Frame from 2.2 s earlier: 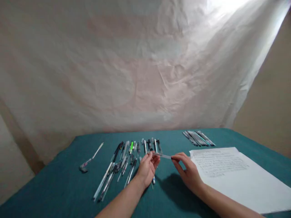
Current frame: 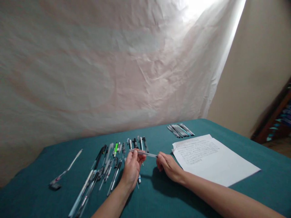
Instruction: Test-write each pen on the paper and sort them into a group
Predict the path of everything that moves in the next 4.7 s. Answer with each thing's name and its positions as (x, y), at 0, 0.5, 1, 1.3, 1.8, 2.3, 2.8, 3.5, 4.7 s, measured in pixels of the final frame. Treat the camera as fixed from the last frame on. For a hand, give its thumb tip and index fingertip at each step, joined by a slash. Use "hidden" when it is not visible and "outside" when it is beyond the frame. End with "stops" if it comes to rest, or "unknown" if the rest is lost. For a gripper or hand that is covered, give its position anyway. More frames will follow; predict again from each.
clear pen with black end: (146, 154) (145, 154) (145, 154) (144, 154) (143, 153) (144, 153) (145, 153) (153, 157) (217, 150)
left hand: (139, 150)/(139, 151) (137, 151)/(138, 152) (136, 150)/(137, 151) (136, 151)/(137, 151) (135, 151)/(136, 151) (136, 151)/(137, 152) (138, 151)/(138, 151) (145, 155)/(146, 153) (192, 192)/(194, 175)
right hand: (160, 155)/(159, 167) (158, 157)/(159, 162) (158, 157)/(159, 165) (157, 157)/(157, 159) (158, 157)/(156, 156) (157, 157)/(157, 160) (158, 156)/(157, 162) (154, 168)/(153, 152) (205, 151)/(205, 155)

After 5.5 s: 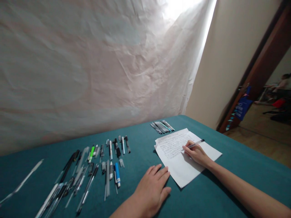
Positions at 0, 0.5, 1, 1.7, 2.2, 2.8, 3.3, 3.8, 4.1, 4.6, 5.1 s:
clear pen with black end: (193, 145) (193, 145) (193, 145) (193, 145) (191, 147) (141, 164) (150, 159) (147, 160) (148, 158) (148, 158) (134, 155)
clear pen cap: (122, 163) (122, 163) (122, 163) (122, 163) (122, 163) (127, 160) (131, 158) (134, 160) (136, 160) (137, 160) (127, 154)
left hand: (171, 191)/(175, 174) (170, 189)/(174, 174) (170, 189)/(173, 174) (171, 190)/(173, 174) (148, 177)/(149, 174) (119, 165)/(122, 167) (128, 160)/(130, 159) (133, 163)/(135, 162) (135, 163)/(138, 162) (137, 163)/(139, 163) (124, 156)/(125, 156)
right hand: (184, 147)/(187, 151) (184, 148)/(187, 151) (184, 148)/(187, 151) (184, 148)/(187, 151) (181, 148)/(182, 149) (138, 163)/(137, 165) (146, 155)/(145, 159) (144, 158)/(146, 163) (145, 157)/(147, 162) (145, 156)/(147, 161) (146, 153)/(146, 155)

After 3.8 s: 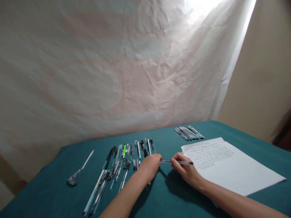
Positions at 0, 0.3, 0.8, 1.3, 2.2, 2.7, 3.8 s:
clear pen with black end: (177, 162) (178, 160) (179, 160) (166, 155) (178, 134) stops
clear pen cap: (161, 161) (164, 161) (165, 161) (155, 154) hidden hidden hidden
pen with black grip: (153, 147) (153, 147) (153, 147) (153, 147) (153, 147) (153, 147) (159, 156)
left hand: (161, 164)/(162, 163) (164, 164)/(166, 163) (165, 163)/(167, 165) (153, 155)/(154, 155) (157, 164)/(157, 165) (159, 165)/(158, 165) (154, 149)/(156, 152)
right hand: (173, 161)/(174, 166) (174, 160)/(175, 165) (174, 159)/(176, 164) (174, 156)/(174, 158) (184, 137)/(183, 138) (159, 145)/(162, 143) (159, 161)/(159, 160)

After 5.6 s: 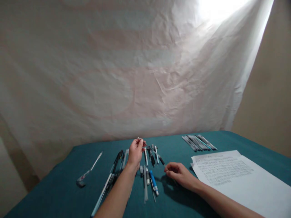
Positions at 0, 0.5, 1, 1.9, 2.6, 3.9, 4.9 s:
pen with black grip: (166, 167) (167, 164) (170, 160) (172, 159) (167, 165) (170, 161) (170, 161)
small silver pen tip: (140, 139) (156, 145) (157, 144) (159, 143) (157, 151) (161, 151) (162, 151)
left hand: (143, 140)/(143, 141) (155, 145)/(157, 147) (159, 146)/(160, 148) (161, 143)/(160, 144) (155, 149)/(155, 149) (160, 150)/(161, 150) (161, 151)/(162, 151)
right hand: (168, 173)/(166, 174) (168, 169)/(165, 170) (170, 163)/(168, 164) (172, 160)/(169, 163) (168, 169)/(166, 172) (171, 162)/(171, 163) (171, 161)/(171, 164)

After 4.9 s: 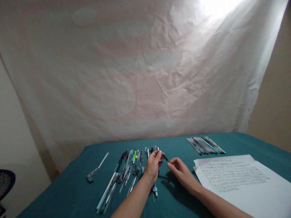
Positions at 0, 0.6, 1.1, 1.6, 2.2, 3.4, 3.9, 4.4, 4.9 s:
pen with black grip: (170, 163) (170, 163) (170, 163) (170, 163) (170, 163) (253, 166) (270, 184) (267, 179) (266, 180)
left hand: (160, 153)/(162, 153) (162, 153)/(162, 153) (162, 153)/(163, 153) (162, 153)/(163, 153) (163, 154)/(163, 153) (218, 211)/(217, 192) outside/(223, 202) stops
right hand: (170, 163)/(171, 166) (171, 163)/(171, 170) (170, 164)/(170, 170) (170, 163)/(169, 168) (170, 164)/(169, 165) (227, 166)/(227, 168) (245, 179)/(240, 178) (245, 179)/(250, 185) (246, 181)/(252, 187)

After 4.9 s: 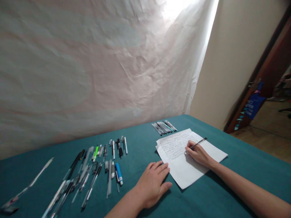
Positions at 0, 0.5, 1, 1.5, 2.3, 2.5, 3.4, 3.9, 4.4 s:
pen with black grip: (196, 144) (196, 144) (197, 144) (198, 143) (156, 135) (153, 130) (149, 132) stops
left hand: (172, 185)/(173, 170) (172, 185)/(174, 170) (173, 186)/(173, 170) (172, 185)/(173, 171) (163, 181)/(164, 175) (163, 181)/(163, 174) (163, 181)/(164, 174) (162, 181)/(164, 173) (159, 180)/(160, 176)
right hand: (187, 148)/(189, 152) (187, 148)/(189, 151) (187, 148)/(189, 150) (188, 146)/(190, 150) (153, 134)/(149, 131) (153, 130)/(150, 129) unknown

